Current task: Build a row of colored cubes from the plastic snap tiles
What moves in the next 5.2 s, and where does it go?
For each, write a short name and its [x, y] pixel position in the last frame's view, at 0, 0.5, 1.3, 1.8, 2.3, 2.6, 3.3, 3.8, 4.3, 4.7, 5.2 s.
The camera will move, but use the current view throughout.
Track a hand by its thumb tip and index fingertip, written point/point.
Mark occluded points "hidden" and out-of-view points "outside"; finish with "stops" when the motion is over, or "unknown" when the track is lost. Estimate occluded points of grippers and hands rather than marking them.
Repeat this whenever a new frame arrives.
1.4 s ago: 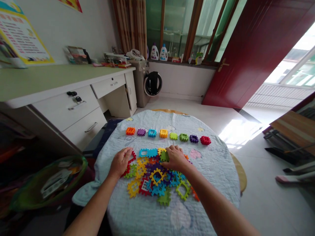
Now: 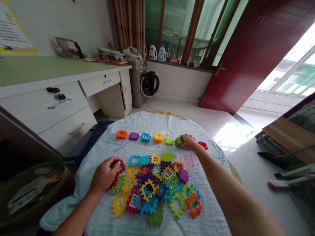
blue frame snap tile: [135, 160] [135, 160] [135, 160] [135, 160] [135, 160] [135, 160] [138, 158] [133, 153] [132, 155] hidden hidden
solid blue snap tile: [145, 160] [145, 160] [145, 160] [145, 160] [145, 160] [145, 160] [144, 158] [147, 156] [147, 156] [149, 154] [132, 156]
left hand: [120, 162]/[121, 161] [120, 162]/[121, 160] [119, 162]/[121, 161] [116, 158]/[121, 159] [118, 159]/[121, 161] [125, 165]/[125, 161] [139, 164]/[142, 156] [132, 151]/[138, 148] [135, 158]/[140, 152] [149, 160]/[152, 150] [127, 160]/[137, 151]
right hand: [181, 147]/[180, 138] [181, 147]/[179, 139] [180, 148]/[177, 138] [190, 163]/[190, 153] [193, 170]/[194, 164] stops

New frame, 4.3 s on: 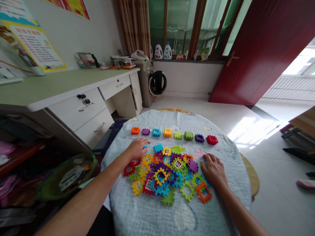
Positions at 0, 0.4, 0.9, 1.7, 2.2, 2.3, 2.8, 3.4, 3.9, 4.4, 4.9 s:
solid blue snap tile: [158, 148] [160, 147] [145, 148] [146, 149] [146, 148] [147, 143] [158, 131] stops
red frame snap tile: [129, 170] [129, 170] [129, 170] [129, 170] [129, 170] [129, 170] [129, 170] [129, 170] [129, 170] [129, 171] [133, 157]
left hand: [148, 150]/[151, 145] [160, 153]/[162, 144] [141, 152]/[149, 144] [143, 156]/[147, 148] [143, 153]/[146, 146] [145, 149]/[148, 142] [155, 134]/[158, 129] [156, 135]/[159, 130] [152, 139]/[156, 127] [133, 171]/[136, 155] [139, 160]/[138, 154]

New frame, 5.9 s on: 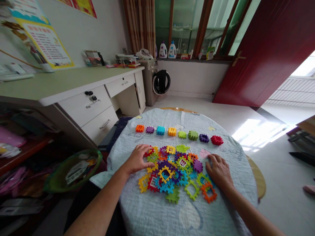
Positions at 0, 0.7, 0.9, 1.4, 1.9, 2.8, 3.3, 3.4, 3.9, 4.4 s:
red frame snap tile: [150, 151] [149, 151] [150, 150] [149, 150] [149, 150] [148, 147] [139, 150] stops
red frame snap tile: [146, 154] [146, 153] [145, 153] [143, 151] [140, 148] [139, 148] [138, 149] [138, 149] [139, 151] [139, 152]
left hand: [153, 162]/[152, 149] [148, 158]/[154, 148] [148, 157]/[152, 147] [145, 156]/[146, 147] [140, 152]/[145, 147] [148, 148]/[150, 147] [137, 149]/[140, 147] [138, 149]/[142, 144] [140, 156]/[143, 144] [138, 156]/[144, 143]

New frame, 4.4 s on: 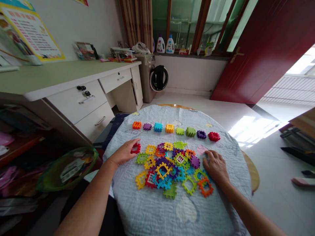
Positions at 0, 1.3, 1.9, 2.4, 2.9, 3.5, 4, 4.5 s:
red frame snap tile: [136, 149] [143, 147] [155, 155] [154, 154] [167, 146] [215, 134] stops
red frame snap tile: [135, 149] [142, 147] [155, 155] [154, 155] [167, 147] [215, 136] [214, 136] hidden
left hand: [135, 153]/[141, 140] [144, 152]/[146, 137] [151, 155]/[155, 139] [138, 148]/[140, 143] stops
right hand: [205, 158]/[205, 153] [205, 158]/[205, 153] [199, 152]/[198, 146] [153, 163]/[155, 151] [166, 154]/[166, 144] [217, 139]/[215, 132] [217, 139]/[213, 132] unknown

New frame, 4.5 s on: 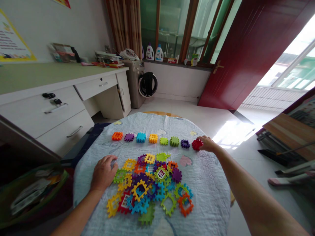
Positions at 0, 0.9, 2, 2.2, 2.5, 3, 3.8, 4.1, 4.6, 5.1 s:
yellow frame snap tile: [140, 190] [140, 190] [140, 190] [140, 190] [137, 192] [137, 195] [151, 157] [151, 157] [153, 137] [153, 137]
yellow window snap tile: [150, 159] [150, 159] [150, 159] [150, 159] [150, 159] [150, 159] [151, 159] [150, 159] [153, 139] [152, 139]

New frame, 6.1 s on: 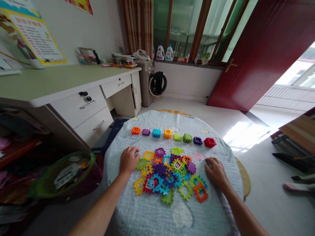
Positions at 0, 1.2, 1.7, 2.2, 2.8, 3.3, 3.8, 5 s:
purple window snap tile: [160, 152] [149, 147] [148, 147] [149, 148] [149, 148] [149, 148] [150, 147] [148, 142]
purple snap tile: hidden hidden hidden hidden [151, 169] [150, 167] [148, 145] [148, 141]
yellow arch snap tile: [149, 155] [149, 155] [146, 156] [137, 155] [137, 155] [137, 155] hidden hidden
left hand: [137, 153]/[139, 152] [149, 148]/[151, 141] [146, 155]/[147, 146] [150, 166]/[153, 161] [151, 172]/[155, 167] [149, 173]/[150, 164] [147, 151]/[149, 143] [146, 146]/[148, 140]

